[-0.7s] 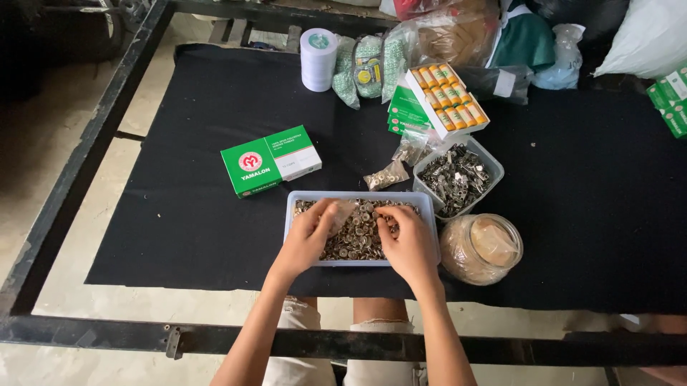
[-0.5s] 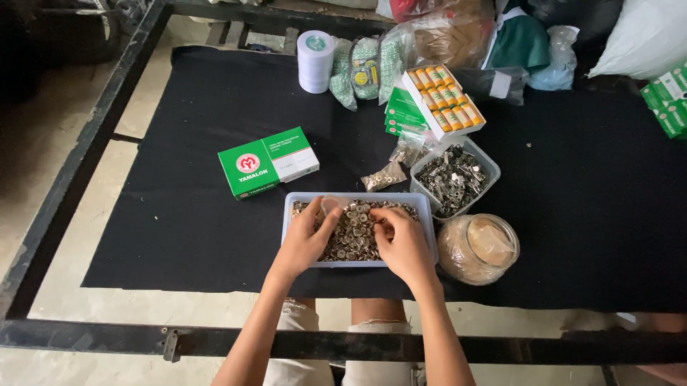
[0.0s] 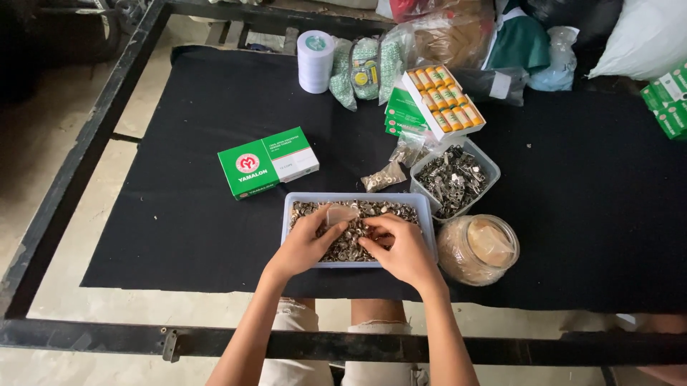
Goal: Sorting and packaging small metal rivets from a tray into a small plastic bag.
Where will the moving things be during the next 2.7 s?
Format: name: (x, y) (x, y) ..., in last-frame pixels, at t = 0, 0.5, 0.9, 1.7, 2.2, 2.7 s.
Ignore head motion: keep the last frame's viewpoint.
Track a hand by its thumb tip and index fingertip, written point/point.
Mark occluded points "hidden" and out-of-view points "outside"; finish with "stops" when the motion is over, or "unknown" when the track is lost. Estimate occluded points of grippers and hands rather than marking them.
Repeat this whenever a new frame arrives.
small clear plastic bag: (338, 217) (334, 210) (331, 210) (327, 211) (333, 217) (344, 232)
left hand: (340, 224)/(339, 207) (333, 217)/(344, 211) (340, 218)/(340, 197) (333, 223)/(332, 188) (325, 211)/(337, 193) (360, 244)/(359, 223)
right hand: (362, 240)/(362, 222) (362, 233)/(359, 219) (355, 241)/(362, 217) (380, 224)/(373, 215) (374, 225)/(372, 222) (365, 235)/(362, 227)

